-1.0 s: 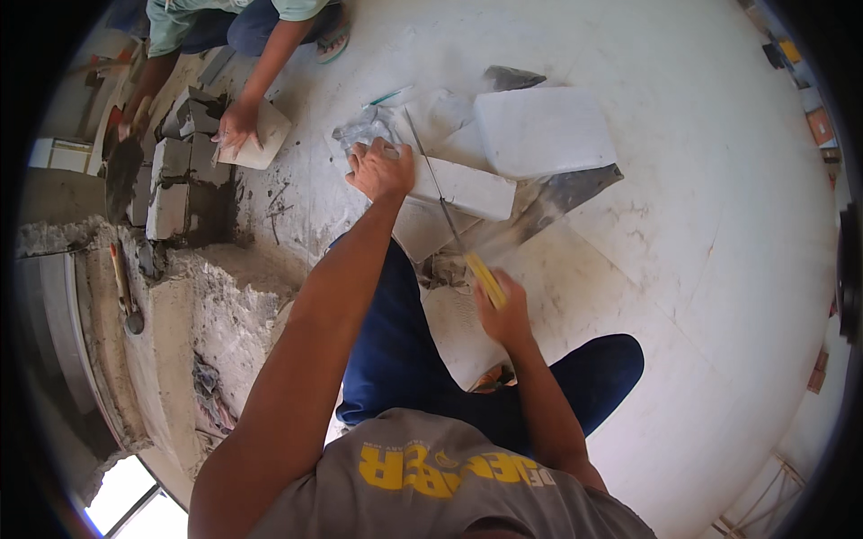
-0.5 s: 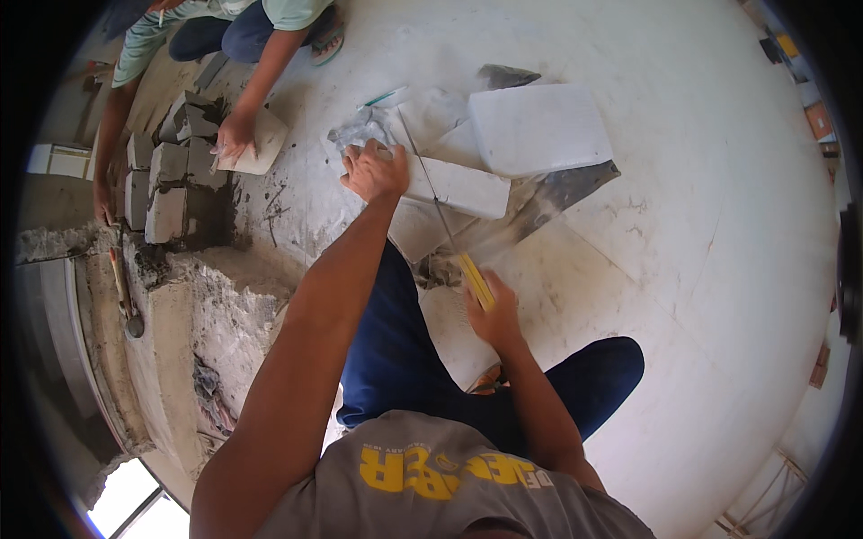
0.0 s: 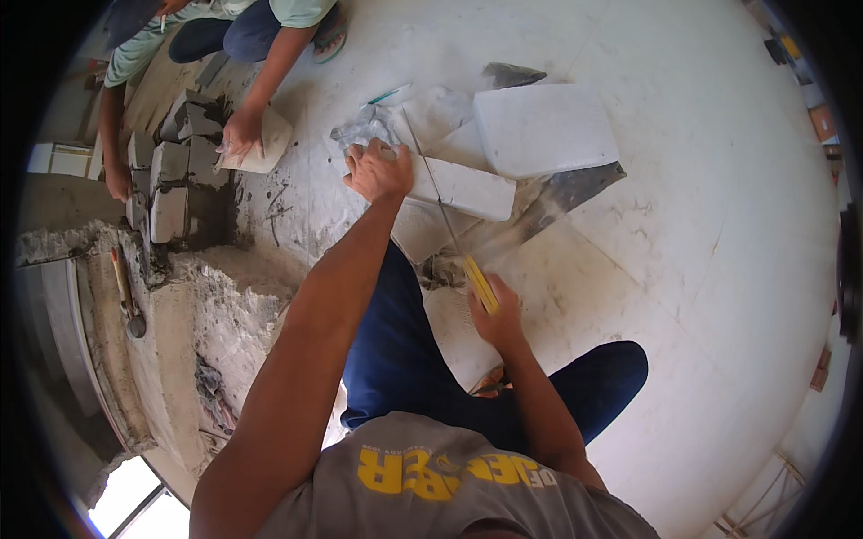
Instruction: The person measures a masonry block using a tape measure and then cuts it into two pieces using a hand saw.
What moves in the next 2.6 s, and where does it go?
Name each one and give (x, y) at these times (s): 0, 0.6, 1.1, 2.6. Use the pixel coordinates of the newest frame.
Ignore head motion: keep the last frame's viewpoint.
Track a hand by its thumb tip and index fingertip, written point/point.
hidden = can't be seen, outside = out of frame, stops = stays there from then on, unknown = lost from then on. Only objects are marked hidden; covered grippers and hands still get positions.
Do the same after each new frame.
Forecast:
hand saw with yellow handle: (445, 216) (439, 201) (532, 141) (558, 94)
left hand: (401, 151)/(386, 152) (400, 151)/(383, 150) (396, 150)/(381, 151) (435, 161)/(413, 143)
right hand: (476, 300)/(480, 287) (459, 266)/(468, 261) (541, 242)/(559, 208) (571, 170)/(551, 100)

